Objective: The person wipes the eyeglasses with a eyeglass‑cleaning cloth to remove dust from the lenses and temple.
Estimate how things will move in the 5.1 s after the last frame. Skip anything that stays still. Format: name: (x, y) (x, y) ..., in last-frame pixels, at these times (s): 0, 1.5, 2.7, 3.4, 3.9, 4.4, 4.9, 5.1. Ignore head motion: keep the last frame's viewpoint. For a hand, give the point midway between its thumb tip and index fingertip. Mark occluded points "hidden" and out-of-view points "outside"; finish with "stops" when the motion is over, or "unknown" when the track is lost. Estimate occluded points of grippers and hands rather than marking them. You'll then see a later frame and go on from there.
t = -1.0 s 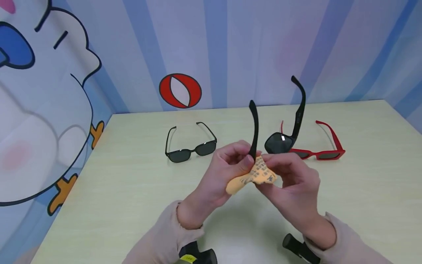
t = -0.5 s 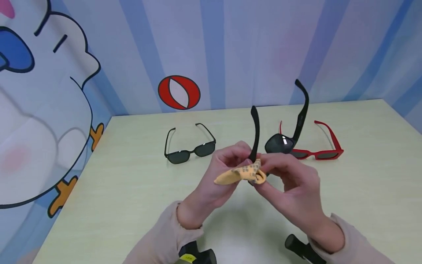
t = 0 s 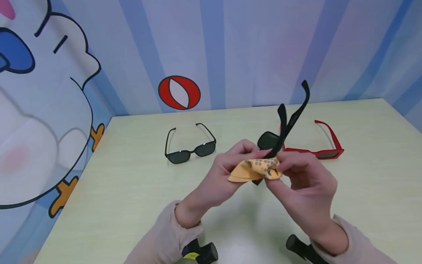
black sunglasses with yellow lenses: (267, 150) (241, 152) (236, 156) (254, 156) (253, 153) (256, 150) (252, 141) (247, 139)
orange cleaning cloth: (257, 169) (307, 130) (302, 132) (281, 160) (258, 159) (262, 153) (259, 143) (253, 142)
left hand: (260, 161) (267, 166) (264, 178) (213, 130) (216, 126) (222, 129) (207, 130) (201, 129)
right hand: (269, 167) (315, 139) (319, 142) (287, 162) (258, 162) (264, 154) (259, 144) (252, 141)

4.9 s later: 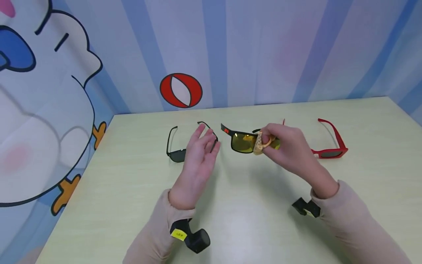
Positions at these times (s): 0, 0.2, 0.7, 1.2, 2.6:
black sunglasses with yellow lenses: (254, 140) (249, 138) (243, 141) (248, 143) (248, 143)
orange cleaning cloth: (261, 143) (255, 141) (248, 144) (261, 137) hidden
right hand: (262, 144) (255, 141) (246, 142) (263, 136) unknown

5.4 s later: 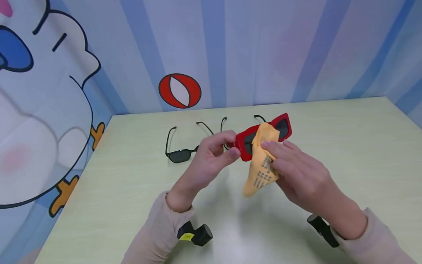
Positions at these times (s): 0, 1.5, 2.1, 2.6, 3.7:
orange cleaning cloth: (262, 159) (266, 162) (264, 170) (265, 178) (299, 138)
left hand: (241, 148) (251, 163) (247, 156) (251, 161) (240, 149)
right hand: (265, 168) (270, 160) (269, 170) (268, 177) (299, 131)

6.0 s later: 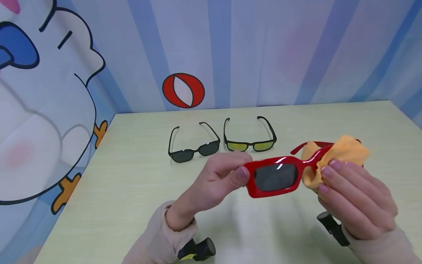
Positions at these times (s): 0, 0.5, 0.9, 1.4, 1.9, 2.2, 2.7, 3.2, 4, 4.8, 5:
red sunglasses: (303, 166) (304, 165) (289, 160) (282, 165) (280, 163) (284, 161) (278, 155) (279, 159) (282, 159) (280, 156) (281, 156)
orange cleaning cloth: (333, 159) (323, 162) (316, 164) (307, 166) (307, 176) (305, 169) (302, 175) (300, 172) (305, 175) (303, 175) (299, 169)
left hand: (250, 173) (249, 176) (239, 160) (236, 158) (235, 160) stops

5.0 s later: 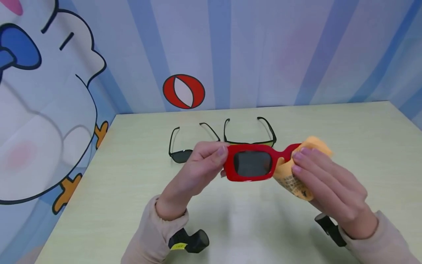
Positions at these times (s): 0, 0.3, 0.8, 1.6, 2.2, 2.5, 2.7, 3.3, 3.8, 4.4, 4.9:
red sunglasses: (280, 155) (284, 150) (284, 141) (262, 177) (255, 193) (271, 206) (265, 210) (268, 214) (273, 214) (275, 213) (266, 213)
orange cleaning cloth: (299, 169) (307, 170) (301, 166) (280, 169) (285, 168) (265, 182) (258, 191) (248, 196) (243, 192) (251, 183) (257, 193)
left hand: (233, 158) (233, 153) (236, 144) (244, 152) (233, 139) (245, 144) (244, 144) (248, 148) (253, 152) (249, 153) (243, 148)
right hand: (285, 177) (295, 179) (302, 160) (272, 164) (273, 161) (261, 173) (260, 184) (258, 201) (249, 199) (255, 186) (260, 194)

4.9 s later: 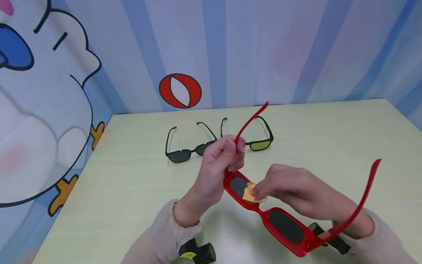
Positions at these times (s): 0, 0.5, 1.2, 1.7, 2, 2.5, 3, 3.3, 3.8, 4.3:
red sunglasses: (261, 213) (263, 214) (268, 217) (265, 222) (267, 219) (267, 218) (257, 208) (252, 218) (257, 215) (243, 189)
orange cleaning cloth: (253, 193) (246, 198) (242, 190) (243, 198) (252, 205) (240, 192) (246, 189) (247, 201) (238, 200) (263, 181)
left hand: (238, 148) (241, 148) (248, 154) (246, 155) (245, 157) (246, 156) (233, 148) (235, 153) (238, 155) (211, 137)
right hand: (256, 193) (252, 196) (247, 191) (249, 197) (256, 202) (246, 193) (249, 190) (252, 199) (243, 197) (264, 177)

